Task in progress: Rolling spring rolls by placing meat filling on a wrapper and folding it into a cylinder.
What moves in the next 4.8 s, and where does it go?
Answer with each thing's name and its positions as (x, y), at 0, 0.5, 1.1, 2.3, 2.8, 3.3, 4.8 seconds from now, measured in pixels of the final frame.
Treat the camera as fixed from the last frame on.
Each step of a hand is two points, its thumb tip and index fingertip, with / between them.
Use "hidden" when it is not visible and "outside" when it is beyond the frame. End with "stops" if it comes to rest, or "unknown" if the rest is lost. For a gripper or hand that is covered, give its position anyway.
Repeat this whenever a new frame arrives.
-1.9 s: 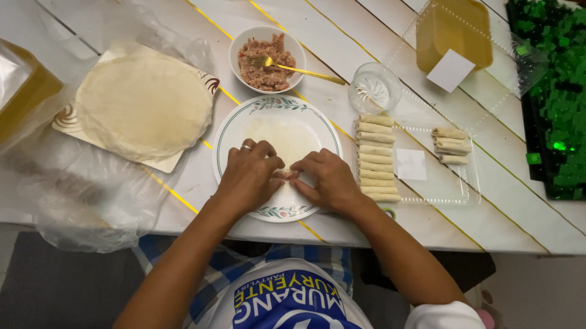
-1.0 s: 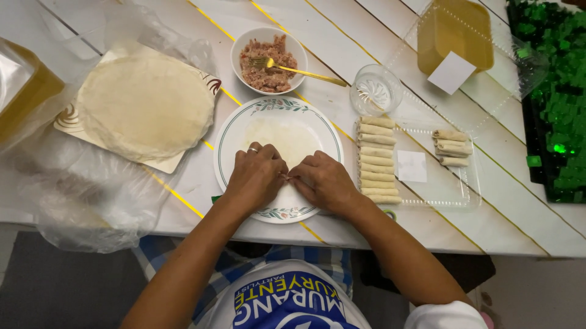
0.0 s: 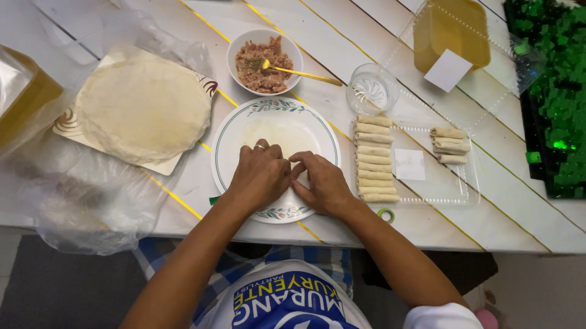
small portion of pink meat filling: (288, 175) (285, 176) (286, 175) (275, 177) (276, 177) (274, 177) (270, 179)
left hand: (287, 171)/(285, 174) (286, 174)/(285, 174) (282, 175)/(283, 174) (262, 171)/(261, 170) (255, 170)/(265, 178) (256, 175)/(264, 177) (259, 180)/(263, 175)
right hand: (294, 182)/(291, 160) (296, 181)/(292, 162) (290, 180)/(286, 169) (287, 182)/(285, 174) (280, 182)/(277, 167) (274, 178)/(273, 167) (272, 177)/(272, 174)

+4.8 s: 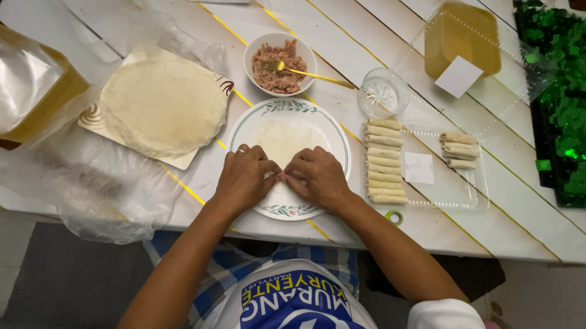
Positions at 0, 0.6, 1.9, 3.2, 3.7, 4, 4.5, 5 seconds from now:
small portion of pink meat filling: (283, 176) (278, 175) (278, 174) (280, 174) (287, 174) (287, 175) (289, 176) (296, 177)
left hand: (272, 177)/(276, 172) (264, 177)/(268, 170) (259, 176)/(264, 172) (271, 176)/(275, 172) (272, 181)/(274, 174) (275, 177)/(276, 173) (277, 178)/(278, 167) (285, 176)/(287, 174)
right hand: (285, 175)/(285, 171) (281, 174)/(279, 172) (280, 174)/(279, 167) (286, 178)/(282, 171) (296, 179)/(292, 164) (296, 177)/(294, 170) (312, 183)/(310, 167) (308, 176)/(305, 168)

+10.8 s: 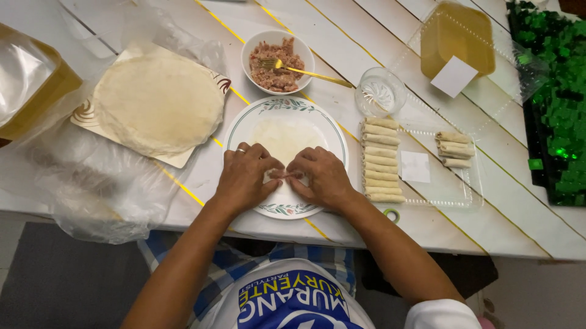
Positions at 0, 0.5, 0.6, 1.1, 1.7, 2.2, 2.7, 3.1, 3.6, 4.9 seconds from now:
left hand: (275, 181)/(279, 171) (257, 162)/(263, 153) (255, 166)/(260, 156) (264, 178)/(266, 166) (267, 178)/(269, 175) (264, 175)/(267, 163) (265, 180)/(270, 168) (265, 179)/(268, 167) (272, 183)/(274, 163) (276, 181)/(279, 179)
right hand: (290, 176)/(289, 171) (321, 164)/(318, 156) (315, 169)/(312, 160) (281, 179)/(279, 168) (283, 174)/(281, 170) (313, 170)/(311, 162) (303, 178)/(302, 167) (301, 176)/(300, 171) stops

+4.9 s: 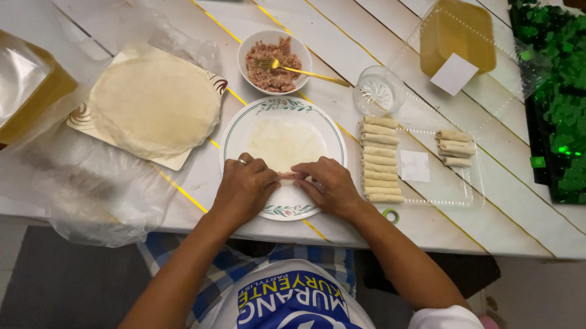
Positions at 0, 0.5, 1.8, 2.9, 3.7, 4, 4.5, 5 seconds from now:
left hand: (273, 183)/(276, 181) (275, 169)/(277, 165) (272, 170)/(274, 168) (262, 165)/(266, 167) (276, 171)/(279, 167) (276, 175)/(279, 167) (280, 169)/(280, 167) (286, 172)/(289, 168)
right hand: (299, 179)/(293, 170) (301, 179)/(296, 176) (286, 167)/(284, 162) (292, 167)/(290, 163) (292, 172)/(290, 168) (297, 174)/(293, 165) (307, 169)/(301, 163) (314, 155)/(322, 142)

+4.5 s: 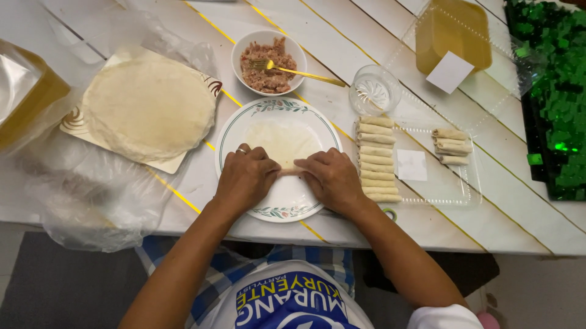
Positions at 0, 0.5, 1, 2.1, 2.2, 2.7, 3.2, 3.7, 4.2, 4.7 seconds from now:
left hand: (275, 171)/(276, 169) (282, 174)/(285, 170) (278, 177)/(283, 167) (279, 174)/(281, 171) (278, 174)/(282, 171) (277, 174)/(282, 170) (274, 178)/(281, 153) (275, 173)/(281, 169) stops
right hand: (303, 171)/(297, 164) (310, 156)/(318, 144) (310, 152)/(315, 149) (307, 163)/(309, 136) (306, 164)/(307, 137) (287, 163)/(288, 135) (295, 150)/(288, 136) (294, 166)/(290, 160) (292, 157)/(289, 147) (290, 160)/(286, 148)

